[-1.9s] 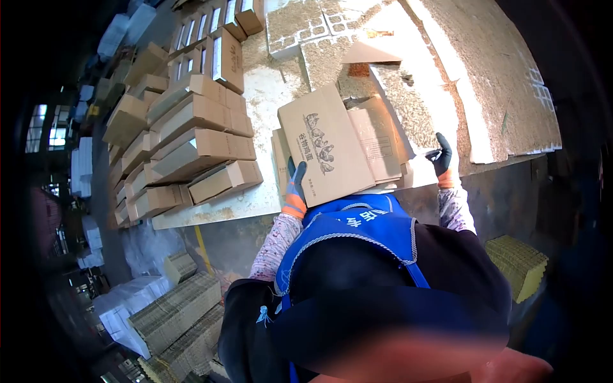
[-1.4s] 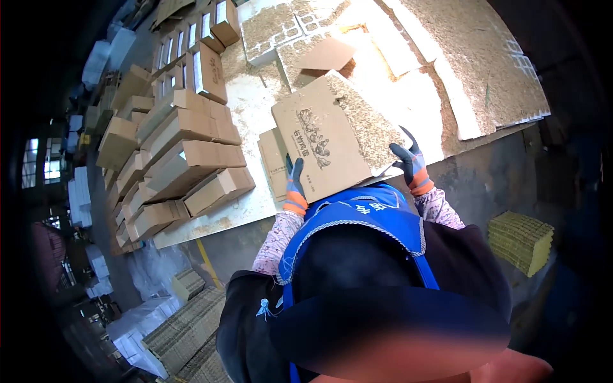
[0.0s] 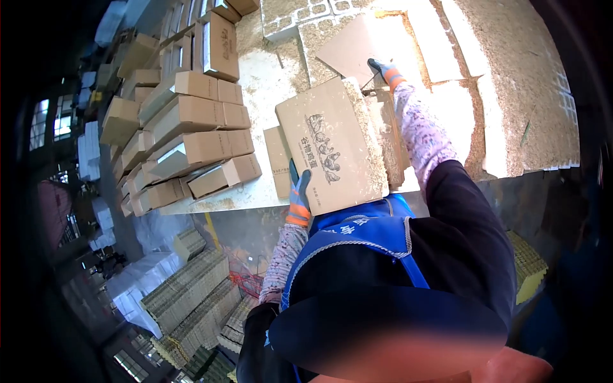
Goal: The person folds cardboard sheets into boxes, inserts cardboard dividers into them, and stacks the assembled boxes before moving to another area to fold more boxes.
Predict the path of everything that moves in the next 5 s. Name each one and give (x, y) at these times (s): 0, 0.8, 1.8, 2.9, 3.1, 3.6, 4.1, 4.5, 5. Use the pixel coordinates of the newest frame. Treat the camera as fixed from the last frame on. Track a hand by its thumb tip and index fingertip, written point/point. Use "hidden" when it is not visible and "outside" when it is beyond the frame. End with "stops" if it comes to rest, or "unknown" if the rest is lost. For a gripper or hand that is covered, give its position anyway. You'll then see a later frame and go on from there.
printed brown cardboard box: (329, 146) (328, 150) (329, 148) (326, 150) (305, 159) (304, 163) (310, 165) (315, 163) (321, 163)
white foam tray filled with husks: (368, 134) (369, 141) hidden hidden (273, 148) (290, 149) hidden hidden hidden
plain cardboard divider sheet: (352, 48) (411, 73) (392, 109) (297, 153) (275, 165) (293, 163) (318, 167) (316, 167) (330, 162)
left hand: (308, 172)/(306, 160) (308, 175)/(303, 159) (307, 174)/(302, 159) (326, 190)/(324, 174) (340, 193)/(343, 181) (284, 162)/(279, 148) (314, 171)/(306, 152) (317, 175)/(304, 162) (315, 176)/(300, 165)
right hand: (370, 58)/(387, 59) (427, 90)/(438, 72) (417, 117)/(424, 90) (345, 147)/(336, 101) (303, 179)/(279, 161) (309, 171)/(305, 152) (331, 159)/(333, 143) (336, 172)/(337, 162) (361, 158)/(376, 127)

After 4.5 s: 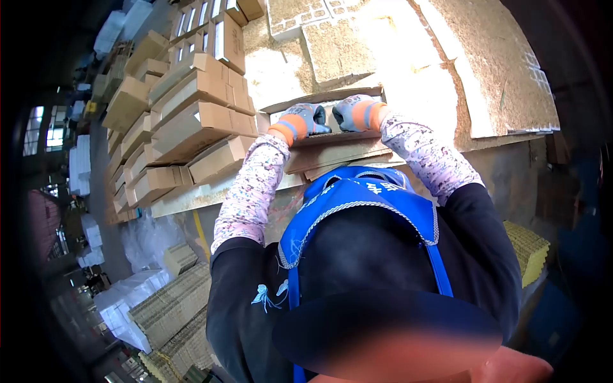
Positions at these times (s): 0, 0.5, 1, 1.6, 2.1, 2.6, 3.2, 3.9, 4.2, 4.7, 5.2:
printed brown cardboard box: (326, 120) (333, 120) (318, 125) (309, 131) (292, 140) (207, 157) (199, 169) (196, 162) stops
plain cardboard divider sheet: (329, 119) (342, 116) (315, 121) (303, 128) (291, 144) (200, 160) (193, 172) (191, 165) stops
left hand: (328, 131)/(316, 122) (327, 130)/(313, 122) (280, 135)/(285, 125) (266, 134)/(270, 118) (202, 187)/(190, 174) (210, 185)/(202, 175) (209, 186)/(198, 175) (205, 186)/(195, 176) (206, 182)/(199, 173) (248, 211)/(243, 207) (281, 244)/(276, 240)
right hand: (346, 125)/(345, 118) (368, 110)/(375, 92) (376, 122)/(368, 106) (390, 129)/(377, 132) (345, 141)/(334, 129) (241, 133)/(242, 125) (225, 154)/(225, 148) (217, 149)/(227, 142) (211, 148)/(224, 137) (305, 161)/(294, 165) (300, 202)/(298, 203)

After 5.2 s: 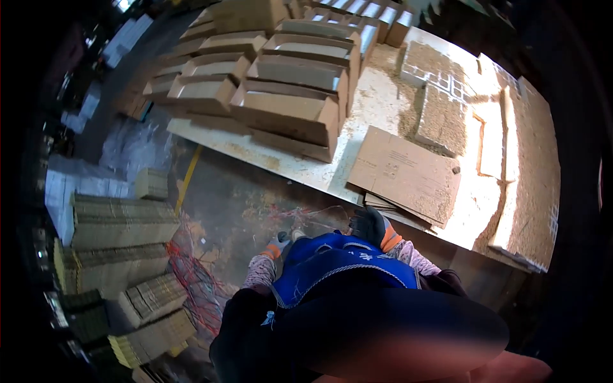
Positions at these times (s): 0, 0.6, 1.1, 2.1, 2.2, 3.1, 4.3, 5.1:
left hand: (289, 241)/(283, 235) (227, 293)/(231, 297) (162, 217)/(165, 218) (126, 101)/(127, 102) (132, 88)/(133, 91) (185, 36)/(186, 37) outside (277, 8)/(275, 10)
right hand: (367, 216)/(356, 215) (246, 200)/(244, 209) (182, 158)/(183, 164) (188, 130)/(192, 132) (190, 122)/(193, 125) (209, 73)/(207, 77) (278, 15)/(277, 17) (352, 0)/(352, 4)

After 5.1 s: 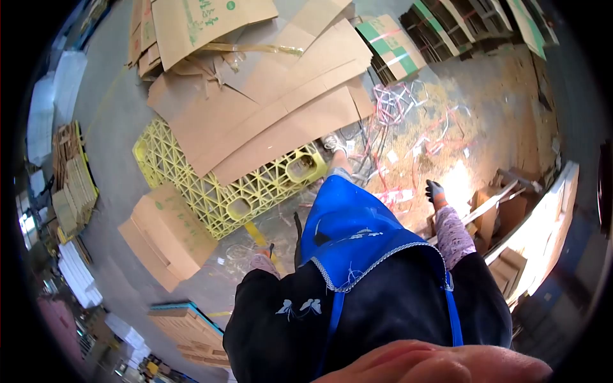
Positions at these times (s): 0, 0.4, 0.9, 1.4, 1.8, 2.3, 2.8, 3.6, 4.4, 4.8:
bundle of long brown cardboard strips: (283, 113) (283, 113) (318, 94) (318, 88) (312, 85) (316, 105) (319, 112) (305, 94) (304, 108) (302, 99)
stack of long grey-backed cardboard sheets: (268, 91) (268, 91) (310, 80) (307, 76) (303, 75) (307, 96) (312, 106) (304, 97) (301, 105) (284, 87)
left hand: (273, 244)/(270, 245) (312, 126)/(311, 127) (286, 99)/(290, 98) (282, 103)/(286, 98) (269, 99)/(273, 93) (280, 116)/(285, 113) (280, 130)/(283, 125) (270, 111)/(263, 112) (264, 103)/(258, 116) (267, 88)/(255, 96)
right hand: (427, 178)/(425, 180) (369, 104)/(368, 102) (350, 76)/(353, 65) (359, 59)/(357, 62) (355, 55)/(353, 57) (360, 79)/(358, 78) (367, 73)/(367, 78) (352, 45)/(353, 55) (307, 81)/(298, 71) (297, 75)/(290, 64)

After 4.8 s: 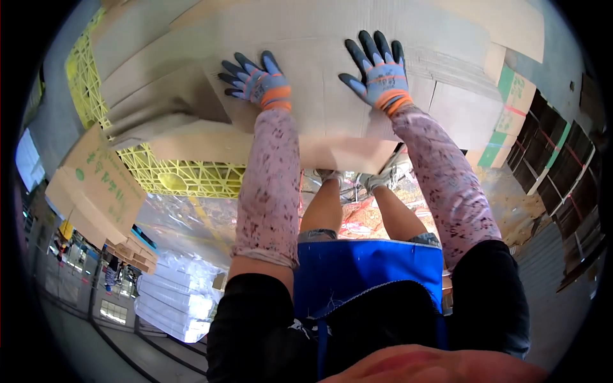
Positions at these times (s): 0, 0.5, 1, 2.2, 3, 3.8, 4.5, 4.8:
bundle of long brown cardboard strips: (321, 110) (314, 103) (302, 146) (297, 146) (256, 129) (329, 154) (354, 169) (356, 161)
stack of long grey-backed cardboard sheets: (306, 34) (285, 33) stops
left hand: (263, 57)/(231, 63) (284, 84)/(260, 42) (272, 164)/(263, 137) (209, 163)/(192, 130) (201, 142)/(185, 125) (201, 141)/(190, 111) (277, 195)/(278, 177) (273, 180)/(274, 159)
right hand: (345, 80)/(349, 44) (346, 78)/(353, 41) (338, 153)/(333, 138) (309, 152)/(308, 144) (246, 134)/(243, 124) (283, 176)/(283, 168) (364, 189)/(353, 146) (398, 187)/(388, 162)

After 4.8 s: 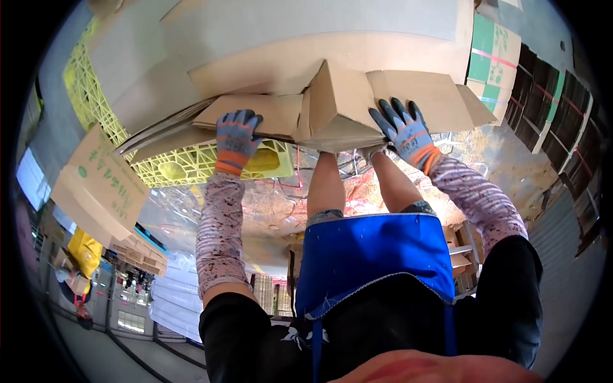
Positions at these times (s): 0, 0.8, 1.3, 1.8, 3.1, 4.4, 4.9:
bundle of long brown cardboard strips: (340, 110) (344, 111) (395, 225) (383, 354) (296, 361) (230, 362) hidden
left hand: (260, 140)/(259, 118) (268, 137)/(271, 115) (309, 230)/(308, 208) (313, 356)/(304, 349) (302, 363)/(298, 360) (234, 374)/(235, 372) unknown
right hand: (388, 134)/(372, 106) (389, 131)/(380, 113) (440, 239)/(440, 219) (433, 348)/(445, 335) (303, 362)/(298, 357) (233, 347)/(226, 346) unknown

